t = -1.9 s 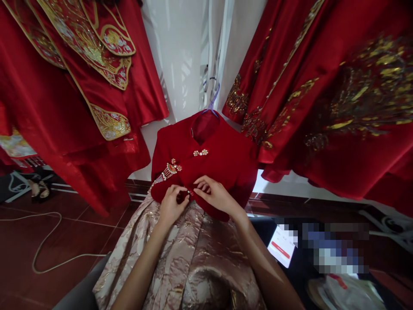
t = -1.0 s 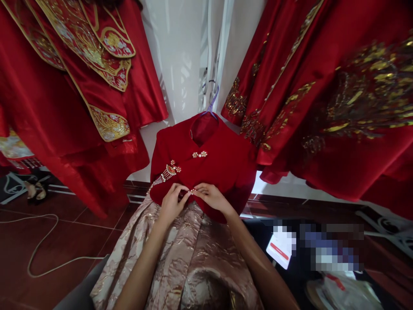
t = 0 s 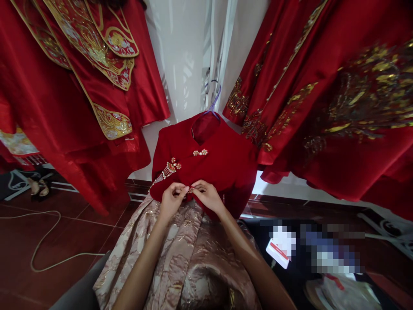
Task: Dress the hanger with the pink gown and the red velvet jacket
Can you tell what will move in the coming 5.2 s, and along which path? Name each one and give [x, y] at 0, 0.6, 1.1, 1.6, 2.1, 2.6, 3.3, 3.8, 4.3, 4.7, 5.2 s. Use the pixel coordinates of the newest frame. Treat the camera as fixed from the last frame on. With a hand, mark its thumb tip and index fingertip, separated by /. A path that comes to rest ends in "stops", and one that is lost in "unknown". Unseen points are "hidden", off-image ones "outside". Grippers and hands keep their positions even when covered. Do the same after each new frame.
red velvet jacket: [206, 165] [207, 165] [211, 167] [209, 168] [226, 164] [213, 138] [159, 179] [152, 178] stops
pink brocade gown: [187, 256] [187, 256] [187, 256] [187, 256] [187, 256] [187, 256] [190, 224] [189, 227] [187, 231] [190, 232] [188, 235]
purple wire hanger: [212, 108] [212, 108] [212, 108] [212, 108] [212, 108] [212, 108] [211, 127] [212, 128] [223, 128] stops
left hand: [187, 188]/[184, 186] [180, 165]/[179, 166] [205, 156]/[203, 153] [200, 151]/[199, 153] [175, 148]/[170, 127] [155, 135]/[158, 133] [165, 167]/[159, 148] [181, 129]/[178, 136] [175, 155]/[171, 160] [214, 158]/[212, 159] [193, 161]/[191, 162]
right hand: [194, 189]/[192, 188] [198, 186]/[196, 190] [204, 189]/[202, 195] [209, 162]/[207, 161] [200, 142]/[221, 140] [240, 133]/[247, 140] [253, 134]/[257, 149] [259, 133]/[259, 148] unknown

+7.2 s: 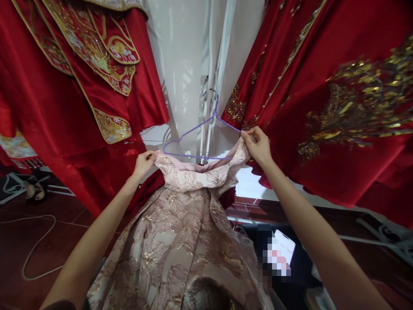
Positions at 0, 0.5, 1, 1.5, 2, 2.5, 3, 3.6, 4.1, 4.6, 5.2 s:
red velvet jacket: [150, 188] [150, 188] [150, 188] [184, 146] [181, 156] [203, 148] [206, 147] [201, 154] [202, 153] [205, 165] [204, 168]
pink brocade gown: [184, 237] [182, 237] [184, 233] [183, 231] [185, 249] stops
purple wire hanger: [211, 134] [211, 134] [210, 134] [210, 133] [212, 114] stops
left hand: [159, 154]/[159, 157] [176, 137]/[177, 138] [149, 183]/[151, 180] [180, 117]/[179, 122] [194, 135]/[188, 137] [187, 142]/[181, 142] [188, 144]/[185, 143] [187, 147]/[184, 145] [192, 154]/[192, 150] [205, 162]/[203, 154] [201, 165]/[203, 161]
right hand: [243, 133]/[245, 136] [242, 134]/[245, 139] [240, 133]/[244, 139] [239, 135]/[240, 142] [222, 134]/[229, 137] [229, 132]/[236, 128] [265, 146]/[266, 139] [208, 145]/[213, 145] [209, 154]/[212, 151] [212, 156]/[212, 154] [209, 159]/[210, 157]

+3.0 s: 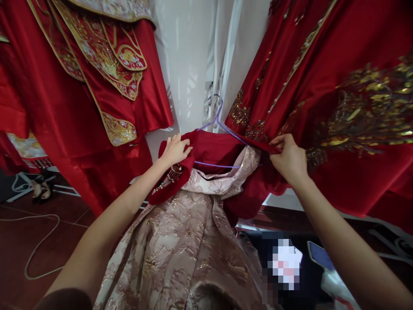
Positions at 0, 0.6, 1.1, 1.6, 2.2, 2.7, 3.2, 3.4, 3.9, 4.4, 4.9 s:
red velvet jacket: [210, 151] [205, 158] [206, 157] [208, 169] [207, 172] [207, 174] [207, 173] [208, 173] [207, 169] stops
left hand: [192, 148]/[188, 147] [190, 151]/[187, 148] [196, 158]/[195, 154] [208, 165]/[206, 158] [204, 169]/[207, 165] [208, 167]/[209, 166] [210, 168]/[208, 170] [208, 168]/[207, 171] [210, 174]/[211, 169] [172, 197]/[173, 194] [202, 216]/[207, 202]
right hand: [269, 151]/[271, 144] [211, 149]/[217, 149] [213, 158]/[216, 155] [216, 160]/[215, 158] [212, 163]/[213, 161] [212, 165]/[213, 160] [212, 167]/[212, 159] [212, 168]/[212, 159] [211, 171]/[216, 162] [216, 186]/[212, 187] [238, 185]/[240, 188]

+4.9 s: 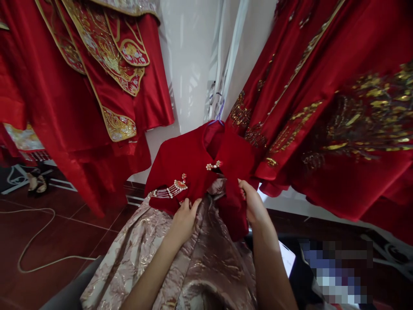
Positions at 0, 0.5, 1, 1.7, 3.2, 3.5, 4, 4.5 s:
left hand: [199, 216]/[204, 201] [208, 227]/[211, 215] [198, 192]/[195, 189] [192, 189]/[192, 186] [180, 180]/[179, 176] [185, 203]/[181, 195] [183, 203]/[184, 198] [183, 202]/[183, 200]
right hand: [236, 185]/[238, 188] [202, 189]/[207, 186] [202, 191]/[209, 188] [200, 189]/[200, 183] [187, 177]/[191, 175] [201, 194]/[200, 194] [195, 207]/[198, 204] [195, 209]/[198, 203]

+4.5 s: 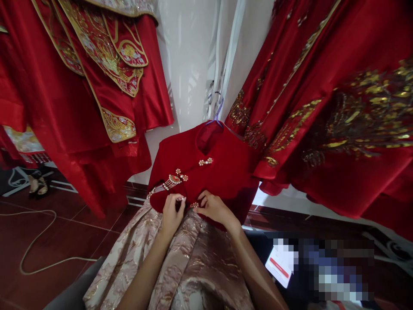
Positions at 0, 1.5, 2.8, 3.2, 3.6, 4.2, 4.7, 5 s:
left hand: [183, 202]/[183, 200] [184, 205]/[184, 200] [186, 205]/[183, 201] [186, 205]/[183, 202] [187, 206]/[185, 203] [184, 175]/[185, 175] [198, 169]/[198, 168] [208, 164]/[206, 160]
right hand: [196, 209]/[198, 202] [188, 201]/[188, 198] [194, 201]/[193, 197] [191, 203]/[190, 199] [191, 203]/[191, 200] [204, 204]/[205, 201] [213, 208]/[211, 206] [223, 210]/[220, 207]

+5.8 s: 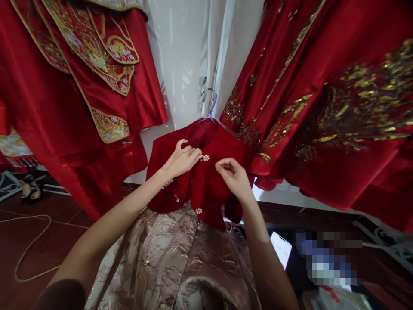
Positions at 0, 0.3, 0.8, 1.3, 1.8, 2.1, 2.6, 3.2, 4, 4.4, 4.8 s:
red velvet jacket: [201, 172] [207, 162] [202, 144] [206, 161] [148, 189] stops
pink brocade gown: [179, 257] [179, 257] [179, 257] [176, 236] [177, 236] [179, 234] [176, 240] [179, 241] [179, 239] [177, 235] [178, 235]
purple wire hanger: [210, 115] [210, 115] [210, 115] [208, 135] stops
left hand: [199, 157]/[201, 157] [177, 149]/[179, 133] [155, 140]/[158, 132] [163, 179]/[162, 177] [173, 141]/[171, 132] [169, 135]/[163, 145] [169, 160]/[166, 169] [193, 160]/[189, 166] [213, 168]/[207, 177] [162, 147]/[162, 152] [156, 148]/[157, 151]
right hand: [217, 166]/[217, 165] [191, 147]/[211, 144] [228, 146]/[240, 148] [245, 139]/[244, 151] [246, 144]/[245, 146] [248, 142]/[248, 144] [261, 166]/[259, 167] [262, 171]/[261, 171] [244, 135]/[244, 137] stops

